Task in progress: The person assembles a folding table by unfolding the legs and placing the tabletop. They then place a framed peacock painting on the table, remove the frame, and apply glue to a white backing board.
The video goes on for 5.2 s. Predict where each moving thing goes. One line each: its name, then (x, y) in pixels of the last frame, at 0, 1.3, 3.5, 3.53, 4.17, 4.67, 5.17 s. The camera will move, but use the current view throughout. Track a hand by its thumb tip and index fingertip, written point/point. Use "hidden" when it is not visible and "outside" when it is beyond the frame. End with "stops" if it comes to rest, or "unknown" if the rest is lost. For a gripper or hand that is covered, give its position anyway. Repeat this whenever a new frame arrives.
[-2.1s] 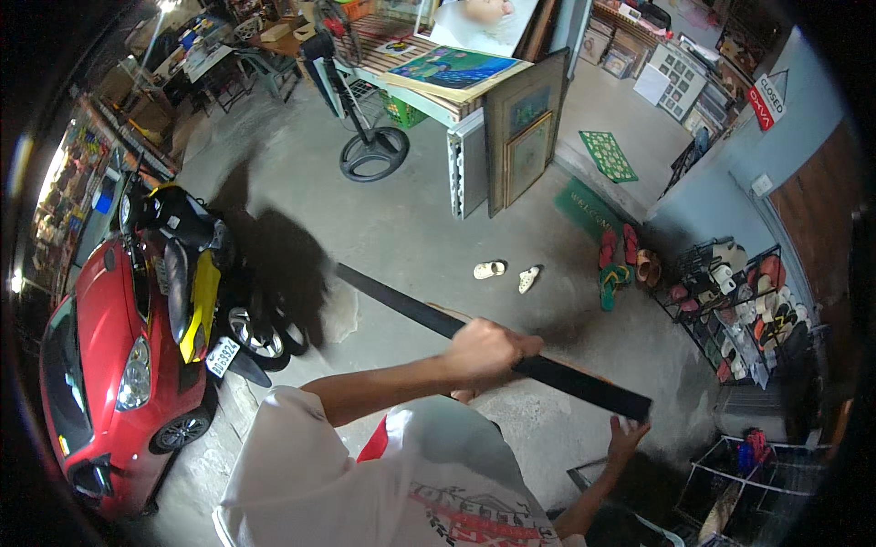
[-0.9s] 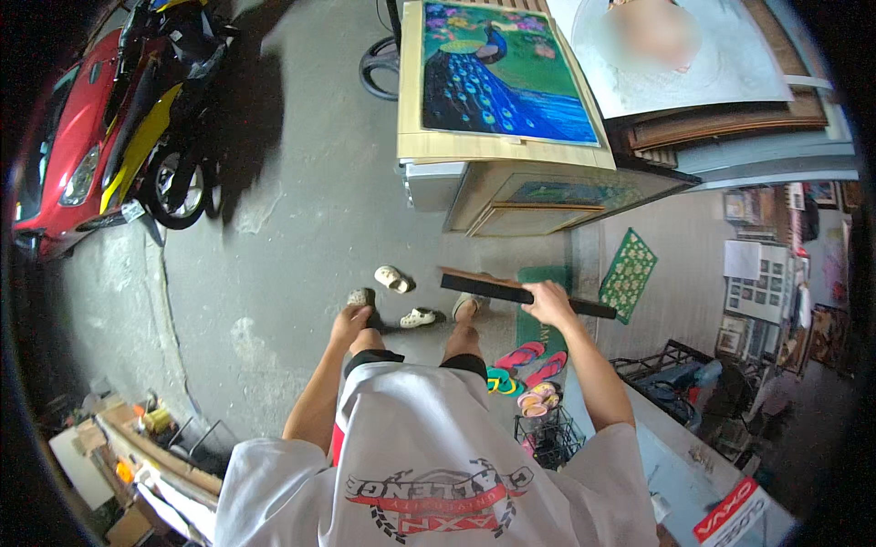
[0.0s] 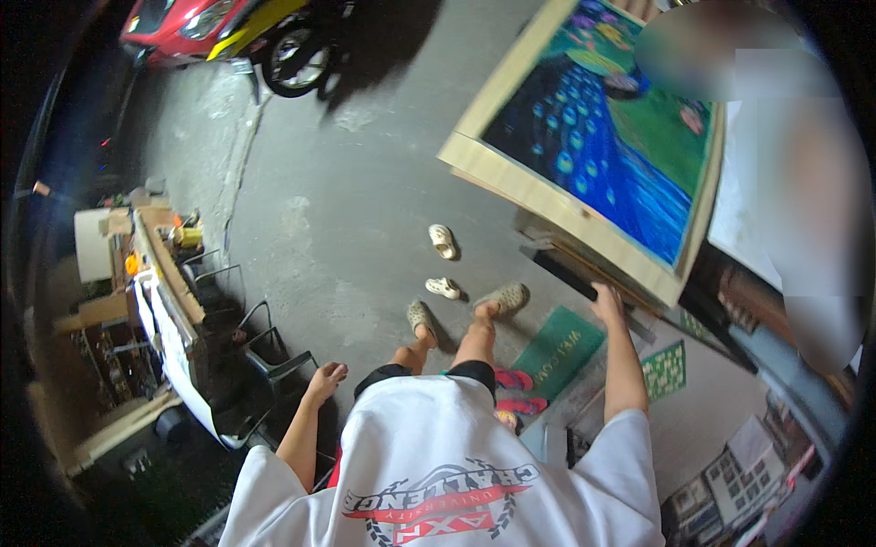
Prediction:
black picture frame: (589, 289) (655, 292) stops
left hand: (343, 367)/(345, 371) (267, 302)/(277, 306) unknown
right hand: (590, 305)/(593, 285) (535, 356)/(544, 346) unknown

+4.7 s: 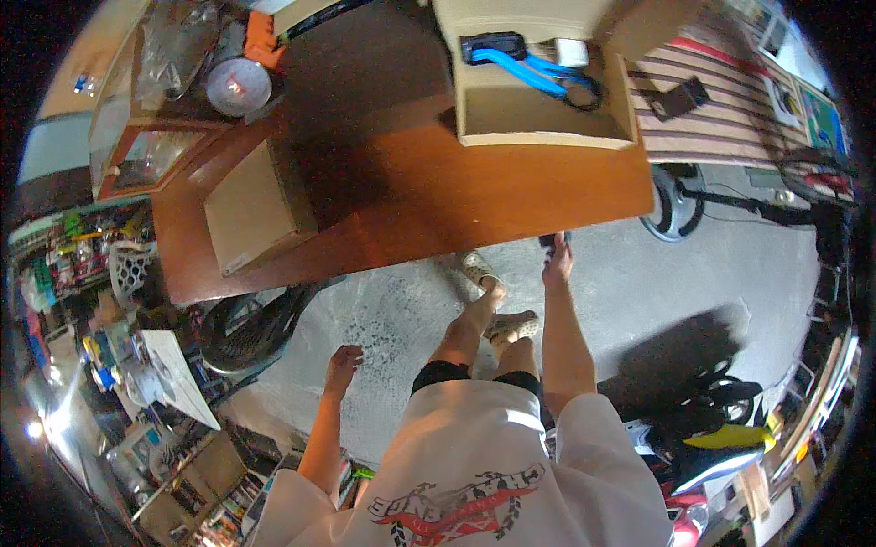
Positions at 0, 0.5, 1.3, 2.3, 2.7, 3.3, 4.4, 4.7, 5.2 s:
dark gray folding table: (550, 241) (566, 308) (601, 327) (769, 397) (802, 373) (822, 366) (814, 407) (805, 431) (789, 464)
left hand: (357, 353)/(362, 349) (548, 341)/(537, 319) (573, 338)/(555, 335) (709, 309)/(696, 312) (793, 288)/(784, 291) (854, 288)/(851, 287) (837, 372)/(836, 370) (819, 403)/(819, 401) (797, 441)/(797, 438)
right hand: (565, 232)/(556, 235) (586, 391)/(573, 386) (597, 354)/(590, 350) (767, 413)/(762, 421) (799, 391)/(795, 397) (823, 372)/(820, 376) (816, 416)/(819, 412) (805, 437)/(809, 434) (792, 466)/(794, 463)

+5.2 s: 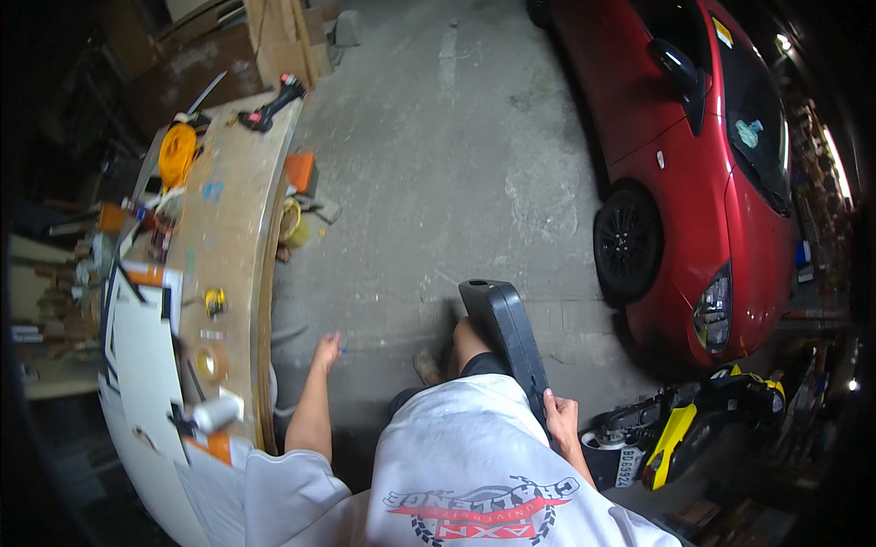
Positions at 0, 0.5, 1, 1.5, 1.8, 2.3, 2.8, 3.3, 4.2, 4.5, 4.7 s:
dark gray folding table: (511, 345) (494, 120) (504, 66) (537, 51) (539, 86) (538, 94) (536, 102) (528, 109) (492, 143) (491, 150) (491, 151)
left hand: (341, 332)/(342, 339) (478, 85)/(476, 94) (473, 64)/(475, 69) (537, 36)/(534, 37) (541, 70)/(540, 66) (537, 91)/(534, 87) (513, 69)/(509, 65) (498, 74)/(492, 72) (448, 94)/(437, 89) (449, 93)/(438, 86) (465, 110)/(460, 106)
right hand: (548, 388)/(550, 413) (530, 123)/(529, 145) (525, 31)/(528, 39) (529, 61)/(523, 69) (504, 104)/(505, 110) (541, 91)/(546, 100) (564, 140)/(568, 146) (555, 149)/(556, 159) (538, 206)/(538, 215) (536, 219)/(534, 225) (527, 196)/(527, 200)

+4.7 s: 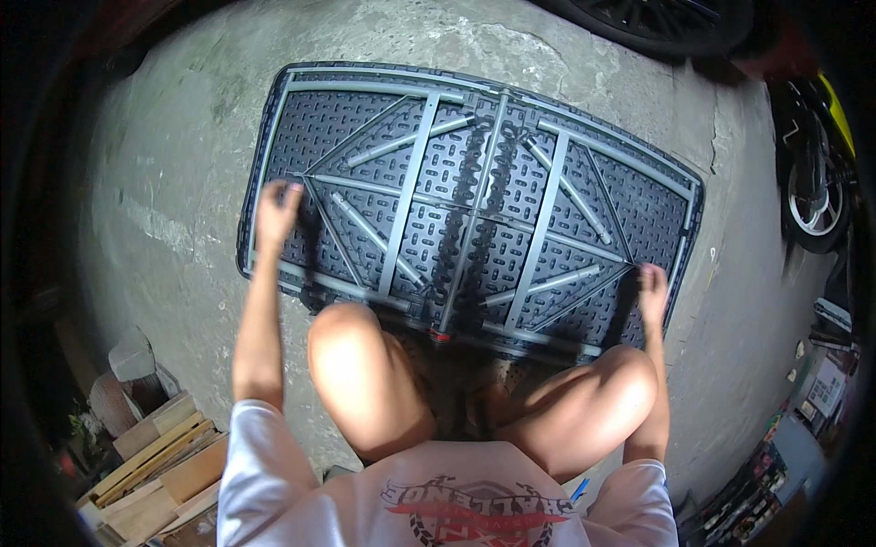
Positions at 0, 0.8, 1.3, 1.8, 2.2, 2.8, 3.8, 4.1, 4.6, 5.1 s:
gray leg extension tube: (542, 286) (542, 286) (542, 286) (542, 286) (542, 278) (627, 340) (760, 514) (776, 503) (772, 487) (772, 494)
left hand: (301, 191)/(285, 186) (216, 204)/(204, 197) (133, 169)/(121, 178) (351, 256)/(351, 250) (397, 236)/(381, 243) (320, 293)/(316, 292) (367, 265)/(360, 255) stops
right hand: (646, 272)/(645, 271) (684, 292)/(691, 287) (780, 321)/(778, 328) (568, 326)/(571, 327) (515, 275)/(515, 290) (596, 344)/(598, 348) (741, 459)/(746, 463) (744, 454)/(749, 453) (741, 449)/(746, 446) (732, 443)/(746, 426)

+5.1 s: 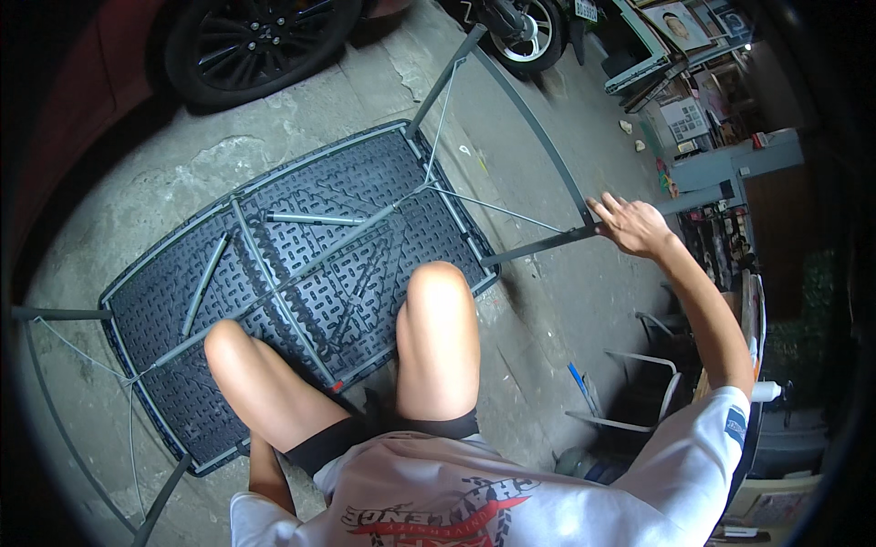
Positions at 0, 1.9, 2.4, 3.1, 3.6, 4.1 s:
gray leg extension tube: (664, 208) (550, 387) (550, 387) (698, 247) (694, 221) (696, 213)

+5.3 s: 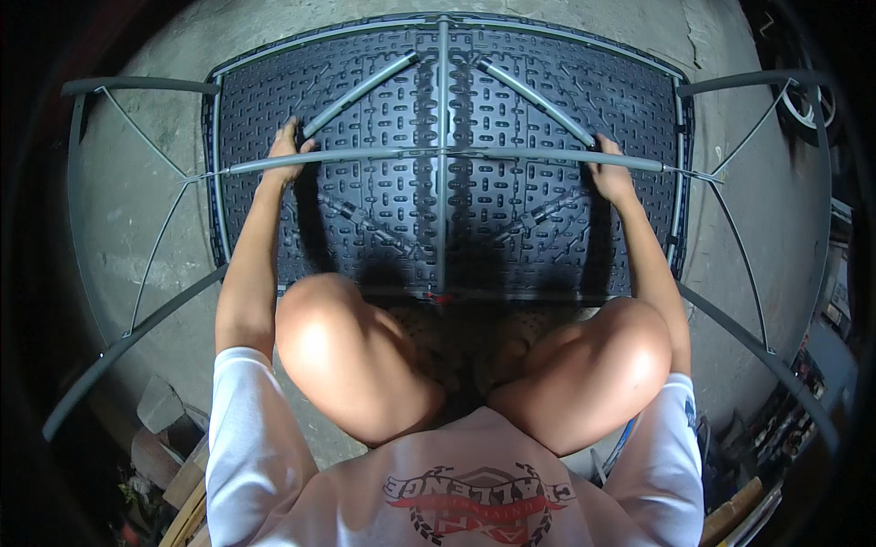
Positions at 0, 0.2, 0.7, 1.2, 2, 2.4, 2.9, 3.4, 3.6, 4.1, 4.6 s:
gray leg extension tube: (539, 103) (538, 102) (627, 187) (740, 526) (728, 545) outside hidden hidden hidden hidden hidden
gray leg extension tube: (356, 96) (357, 93) (301, 141) hidden hidden hidden outside (763, 510) (779, 489) hidden hidden
left hand: (307, 144)/(294, 124) (310, 144)/(295, 127) (265, 205)/(257, 207) (77, 432)/(95, 420) outside (724, 534)/outside (751, 474)/(718, 498) (766, 461)/(757, 468) (763, 476)/(765, 470) (805, 444)/(810, 440) (819, 430)/(824, 423)
right hand: (593, 157)/(603, 136) (585, 149)/(595, 139) (637, 235)/(644, 234) (750, 433)/(748, 418) outside (712, 527)/(708, 521) unknown

